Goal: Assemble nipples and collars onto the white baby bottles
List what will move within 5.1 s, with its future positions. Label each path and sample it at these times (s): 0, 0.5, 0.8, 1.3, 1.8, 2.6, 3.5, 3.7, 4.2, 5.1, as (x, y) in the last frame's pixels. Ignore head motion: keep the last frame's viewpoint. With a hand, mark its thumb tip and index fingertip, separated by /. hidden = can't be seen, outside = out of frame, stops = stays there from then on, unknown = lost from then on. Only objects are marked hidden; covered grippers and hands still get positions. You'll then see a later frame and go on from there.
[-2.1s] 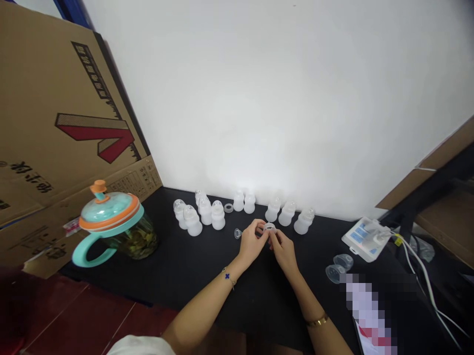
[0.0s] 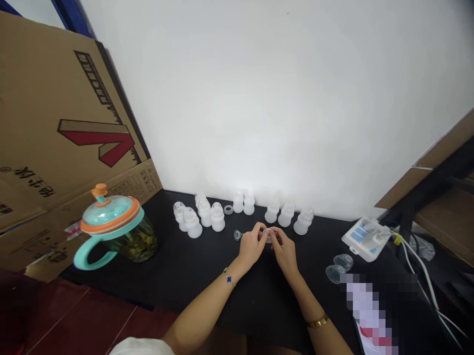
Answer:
left hand: (269, 231)/(268, 230) (268, 231)/(268, 231) (268, 231)/(268, 230) (267, 232)/(268, 231) (267, 233)/(268, 230) (266, 231)/(268, 228) (266, 232)/(269, 231) (266, 232)/(269, 230) (265, 232)/(268, 230) (264, 230)/(261, 224)
right hand: (272, 232)/(267, 231) (271, 232)/(267, 231) (271, 233)/(268, 230) (270, 233)/(269, 234) (271, 233)/(270, 233) (269, 234)/(269, 230) (270, 233)/(268, 232) (270, 233)/(268, 231) (269, 233)/(268, 233) (272, 229)/(271, 222)

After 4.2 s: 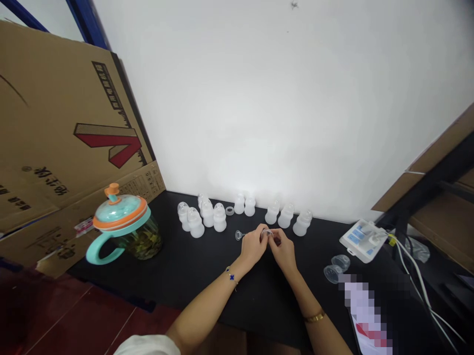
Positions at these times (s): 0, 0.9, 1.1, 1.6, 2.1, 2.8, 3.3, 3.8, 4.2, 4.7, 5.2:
white collar with clear nipple: (267, 233) (265, 232) (266, 233) (272, 231) (269, 231) (280, 228) (276, 229) (274, 230) (278, 231) (274, 234) (274, 234)
white baby bottle: (250, 206) (250, 206) (250, 206) (250, 206) (250, 206) (250, 206) (253, 205) (259, 217) (261, 228) stops
left hand: (265, 233)/(268, 231) (264, 230)/(261, 225) (267, 232)/(264, 227) (271, 229)/(274, 229) (264, 221)/(273, 235) (253, 209)/(250, 198) (253, 206)/(252, 199) (256, 208)/(256, 207) (257, 213)/(257, 213) (258, 218)/(255, 214) (263, 222)/(262, 214)
right hand: (269, 234)/(268, 234) (272, 229)/(271, 223) (272, 230)/(269, 228) (277, 228)/(275, 229) (273, 230)/(272, 231) (283, 225)/(282, 225) (280, 226)/(280, 225) (280, 226)/(278, 225) (283, 226)/(280, 225) (278, 228)/(274, 229) (277, 229)/(273, 230)

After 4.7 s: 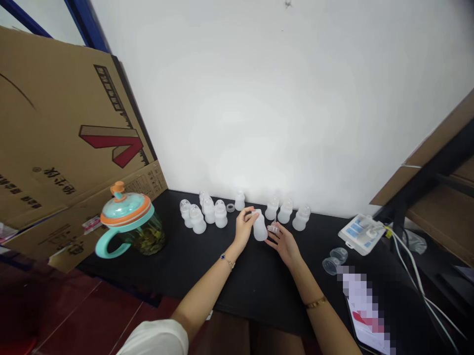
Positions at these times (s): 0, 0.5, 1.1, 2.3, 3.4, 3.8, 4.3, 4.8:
white baby bottle: (259, 226) (261, 226) (260, 227) (263, 231) (269, 239) stops
left hand: (258, 213)/(255, 210) (262, 217)/(262, 210) (266, 223)/(264, 217) (271, 229)/(268, 221) (279, 241)/(276, 229) (278, 240)/(275, 228) stops
right hand: (277, 223)/(274, 224) (276, 224)/(272, 225) (282, 223)/(280, 222) (285, 222)/(283, 221) (284, 220)/(280, 219) stops

